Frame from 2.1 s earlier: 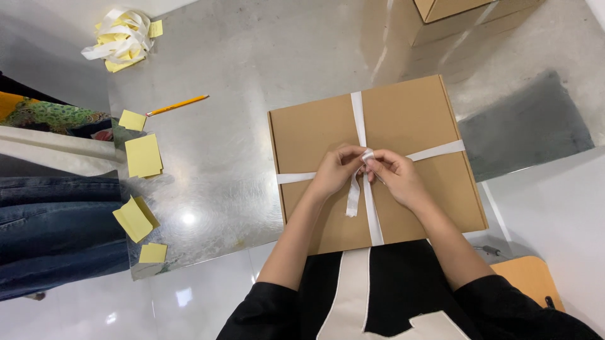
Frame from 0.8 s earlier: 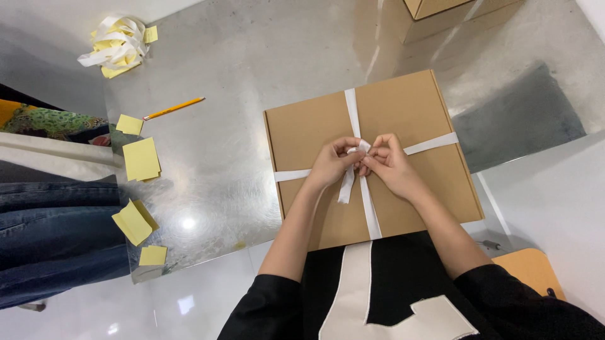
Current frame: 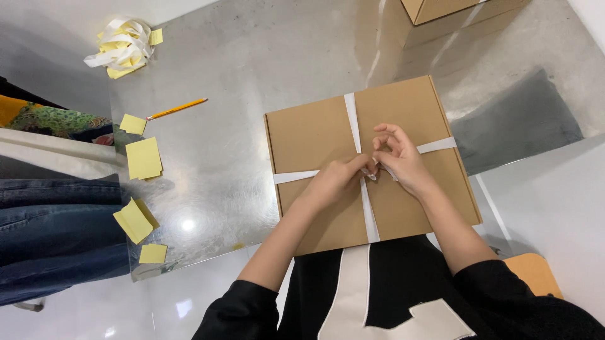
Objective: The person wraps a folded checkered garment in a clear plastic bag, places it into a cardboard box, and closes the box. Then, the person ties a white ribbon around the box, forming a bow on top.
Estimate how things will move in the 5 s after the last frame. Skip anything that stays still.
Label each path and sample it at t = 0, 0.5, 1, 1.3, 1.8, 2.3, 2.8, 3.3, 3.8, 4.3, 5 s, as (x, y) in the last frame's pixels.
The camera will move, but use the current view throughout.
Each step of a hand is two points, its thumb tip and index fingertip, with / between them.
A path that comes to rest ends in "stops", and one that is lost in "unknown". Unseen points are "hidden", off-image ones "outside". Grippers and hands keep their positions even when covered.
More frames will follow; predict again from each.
white ribbon: (365, 172) (365, 163) (366, 165) (359, 167) (362, 165) (359, 172) (354, 163) (349, 167) (347, 168) (351, 163) (355, 172)
left hand: (366, 174)/(371, 171) (357, 170)/(358, 171) (354, 162)/(357, 165) (350, 164)/(357, 162) (356, 161)/(358, 158) (347, 169)/(353, 170) (353, 165)/(346, 142) (354, 172)/(344, 176) (340, 190)/(332, 189) (353, 154)/(353, 166) (355, 163)/(358, 170)
right hand: (374, 156)/(378, 130) (373, 157)/(373, 135) (366, 156)/(361, 148) (360, 153)/(353, 150) (362, 151)/(359, 147) (368, 161)/(369, 148) (359, 168)/(357, 156) (365, 172)/(370, 172) (365, 176)/(363, 180) (377, 129)/(372, 144) (365, 167)/(359, 170)

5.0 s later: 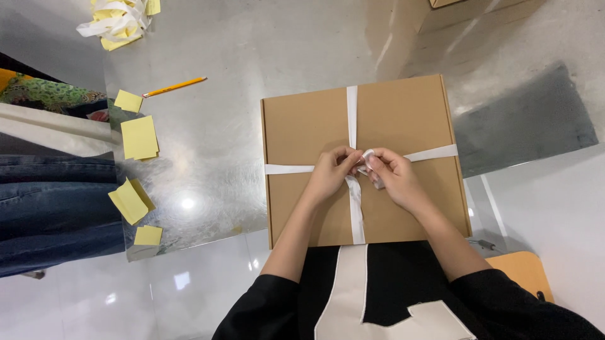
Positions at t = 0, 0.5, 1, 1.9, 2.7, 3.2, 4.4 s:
white ribbon: (360, 162) (361, 161) (354, 160) (359, 156) (364, 172) (373, 165) (357, 162)
left hand: (361, 153)/(363, 161) (361, 157)/(366, 154) (362, 169)/(373, 153) (367, 159)/(359, 142) (369, 174)/(376, 172) (363, 170)/(370, 165) (323, 169)/(323, 166)
right hand: (371, 158)/(364, 160) (369, 159)/(363, 155) (362, 164)/(352, 157) (369, 164)/(381, 142) (377, 163)/(380, 137) (380, 161)/(374, 151) (397, 160)/(396, 158)

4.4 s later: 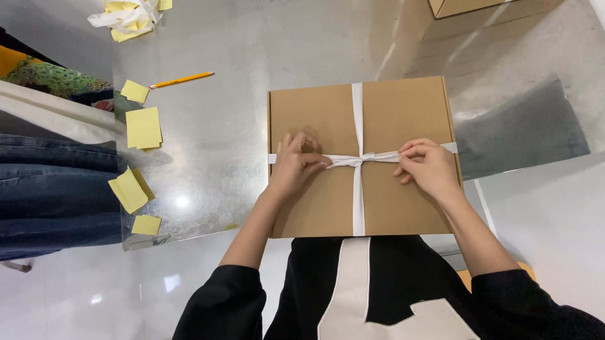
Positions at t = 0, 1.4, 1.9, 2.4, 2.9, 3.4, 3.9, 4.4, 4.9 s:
left hand: (326, 165)/(326, 163) (351, 161)/(346, 149) (357, 159)/(353, 155) (347, 163)/(343, 162) (328, 172)/(324, 171) (347, 158)/(346, 149) (348, 170)/(352, 166) (356, 160)/(358, 149) (340, 161)/(331, 141)
right hand: (399, 160)/(397, 158) (386, 156)/(386, 150) (364, 162)/(361, 153) (364, 160)/(358, 154) (362, 161)/(359, 156) (384, 164)/(387, 150) (376, 183)/(377, 177) (383, 156)/(390, 143) (380, 156)/(382, 155)

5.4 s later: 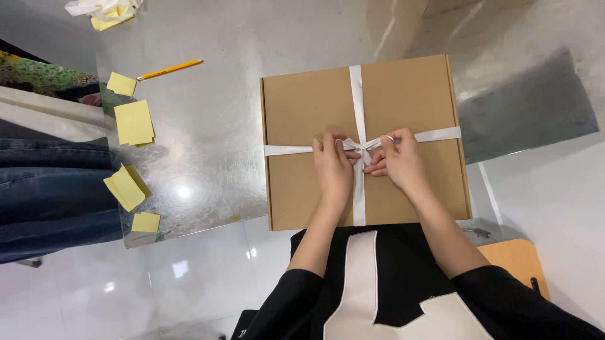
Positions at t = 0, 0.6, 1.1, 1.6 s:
flat brown cardboard box: (362, 144) (364, 144) (353, 141) (312, 101)
white ribbon: (363, 146) (362, 144) (355, 141) (311, 97)
left hand: (336, 143)/(343, 139) (330, 145)/(328, 135) (296, 148)/(293, 144) (256, 108)/(250, 109)
right hand: (385, 137)/(386, 137) (392, 132)/(399, 128) (440, 137)/(452, 127) (379, 77)/(390, 62)

